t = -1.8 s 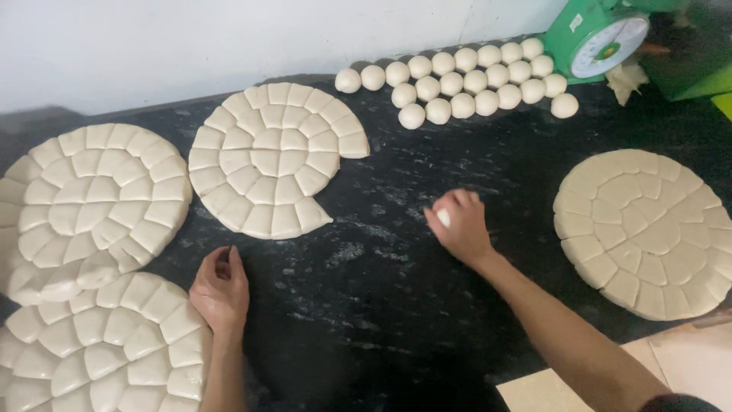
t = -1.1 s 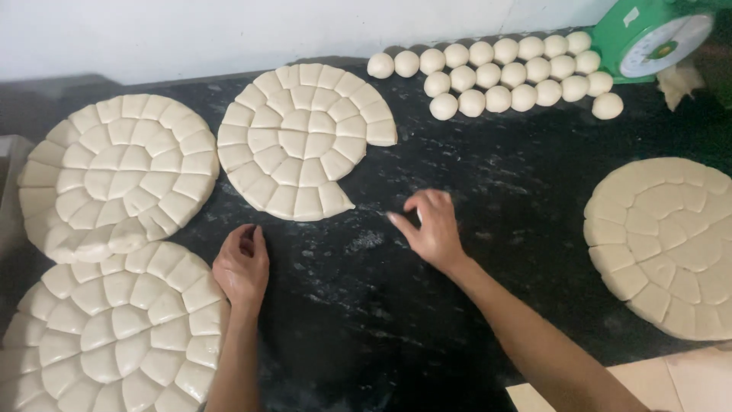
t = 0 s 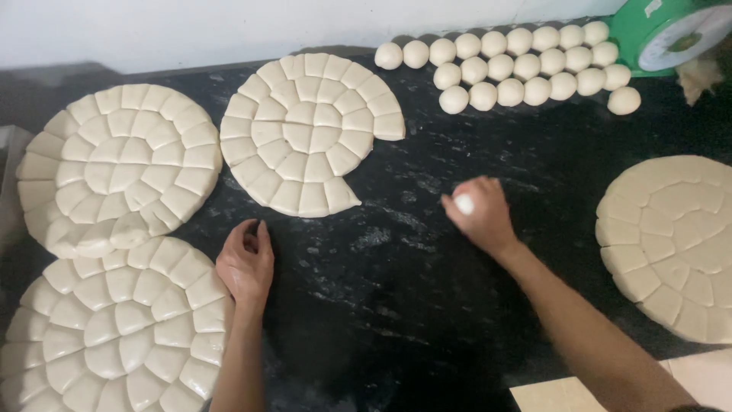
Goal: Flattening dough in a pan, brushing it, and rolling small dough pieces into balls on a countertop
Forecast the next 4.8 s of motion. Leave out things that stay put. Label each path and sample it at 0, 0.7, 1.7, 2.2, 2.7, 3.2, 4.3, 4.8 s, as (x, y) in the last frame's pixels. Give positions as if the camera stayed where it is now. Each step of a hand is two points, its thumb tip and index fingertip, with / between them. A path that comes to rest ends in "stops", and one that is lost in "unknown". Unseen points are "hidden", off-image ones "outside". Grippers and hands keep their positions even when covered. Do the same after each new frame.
small dough piece: (465, 204) (456, 182) (419, 80) stops
small dough piece: (389, 127) (389, 127) (386, 129) (426, 173) (424, 182) (421, 192) (438, 233) (457, 210)
right hand: (442, 197)/(455, 194) (437, 183)/(452, 170) (390, 121)/(403, 134) (412, 173)/(435, 150) (402, 183)/(430, 180) (399, 194)/(420, 195) (417, 226)/(428, 224) (435, 202)/(447, 202)

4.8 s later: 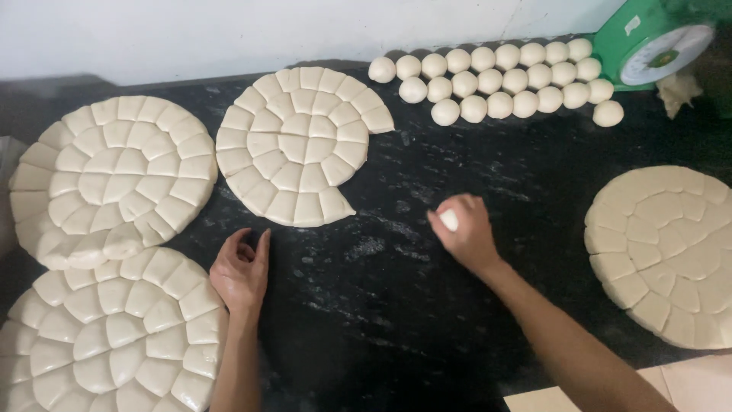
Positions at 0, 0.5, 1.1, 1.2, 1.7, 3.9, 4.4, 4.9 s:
small dough piece: (451, 219) (463, 196) (458, 163) (453, 141) stops
right hand: (429, 209)/(441, 210) (445, 187)/(453, 187) (448, 176)/(467, 148) (445, 153)/(467, 127) (392, 130)/(397, 128) (369, 230)/(389, 243) unknown

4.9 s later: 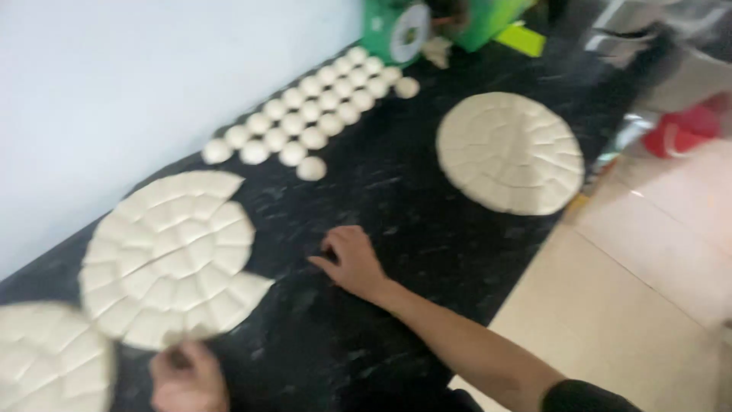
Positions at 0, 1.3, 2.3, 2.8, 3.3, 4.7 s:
small dough piece: hidden (358, 214) (325, 186) stops
small dough piece: (250, 288) (250, 288) (250, 288) (272, 285) hidden (332, 234)
right hand: (314, 258)/(328, 249) (340, 217)/(349, 208) (309, 202)/(323, 170) (261, 296)/(275, 269) (307, 265)/(318, 262) (305, 249)/(324, 235)

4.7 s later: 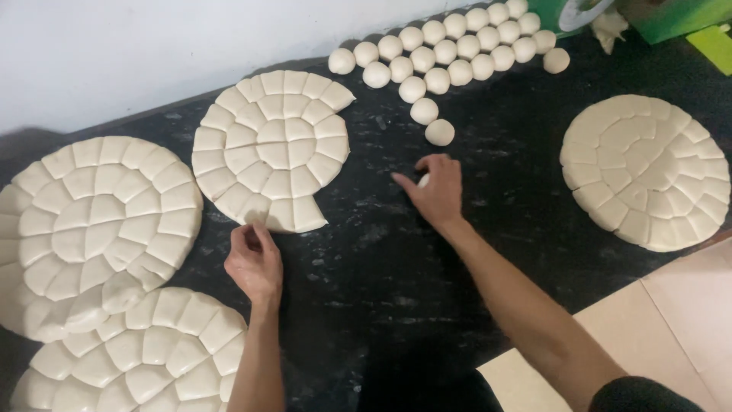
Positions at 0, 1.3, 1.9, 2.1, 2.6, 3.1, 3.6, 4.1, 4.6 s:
small dough piece: (426, 181) (459, 184) (452, 198) (465, 210) (454, 153) stops
small dough piece: (308, 214) (308, 214) (308, 214) (308, 214) (308, 214) (307, 212) (406, 232) hidden hidden
left hand: (256, 225)/(254, 229) (251, 226)/(246, 226) (252, 224)/(246, 225) (252, 224)/(247, 225) (258, 225)/(250, 225) (249, 226)/(247, 229) stops
right hand: (396, 184)/(418, 178) (438, 178)/(450, 179) (435, 193)/(447, 184) (449, 220)/(468, 188) (443, 164)/(475, 123) (300, 214)/(317, 212) (400, 241)/(399, 207) (400, 263)/(406, 264) (370, 248)/(385, 248)

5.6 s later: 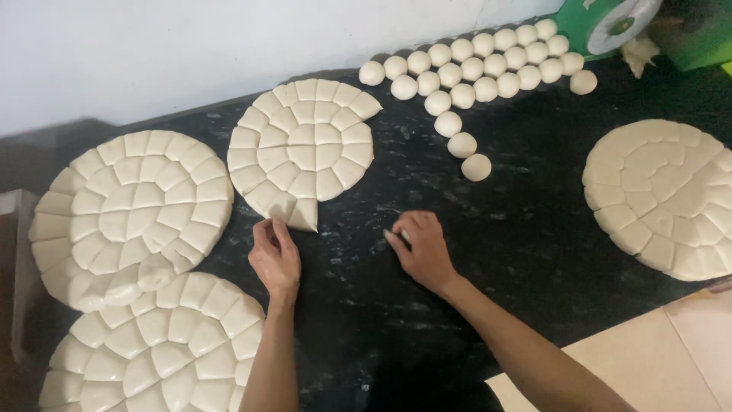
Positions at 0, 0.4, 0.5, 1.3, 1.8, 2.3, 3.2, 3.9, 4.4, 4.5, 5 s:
small dough piece: (406, 235) (412, 201) (411, 243) (413, 200) (425, 211) (494, 187) stops
small dough piece: (303, 214) (303, 214) (303, 214) (303, 214) (303, 214) (303, 214) (297, 206) (462, 235) (438, 249) (417, 225) (410, 207)
left hand: (278, 220)/(275, 222) (278, 218)/(275, 221) (278, 219)/(274, 220) (276, 217)/(274, 220) (277, 217)/(275, 219) (279, 216)/(275, 219) (254, 221)/(268, 229) (271, 218)/(279, 226) (276, 224)/(281, 225) (275, 224)/(281, 224) (282, 222)/(278, 221)
right hand: (387, 233)/(400, 233) (390, 200)/(407, 201) (389, 238)/(403, 240) (390, 199)/(404, 200) (407, 209)/(417, 202) (479, 195)/(515, 160) (278, 217)/(299, 209) (440, 224)/(453, 229) (416, 240)/(429, 243) (388, 223)/(408, 222) (379, 196)/(402, 196)

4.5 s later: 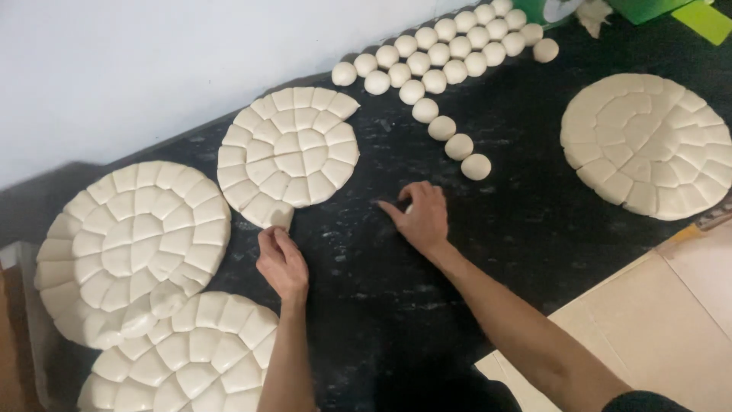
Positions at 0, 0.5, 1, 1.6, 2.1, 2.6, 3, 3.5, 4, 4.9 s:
small dough piece: (412, 209) (402, 193) (394, 177) (387, 206) (388, 212) (401, 215) (398, 194) (394, 94) (388, 95) (388, 95)
small dough piece: (342, 105) (342, 105) (342, 105) (342, 105) (342, 105) (342, 105) (342, 105) (342, 105) (343, 101) (408, 192)
left hand: (276, 230)/(281, 230) (282, 228)/(278, 227) (283, 226)/(279, 227) (283, 226)/(280, 228) (282, 225)/(279, 228) (284, 223)/(279, 226) (286, 223)/(274, 222) (286, 223)/(275, 219) (287, 223)/(275, 219) (292, 221)/(273, 219)
right hand: (384, 212)/(402, 208) (371, 187)/(393, 185) (370, 182)/(386, 182) (365, 218)/(378, 209) (370, 215)/(381, 212) (382, 215)/(390, 208) (382, 204)/(390, 185) (389, 111)/(398, 67) (352, 104)/(365, 93) (396, 194)/(402, 177)

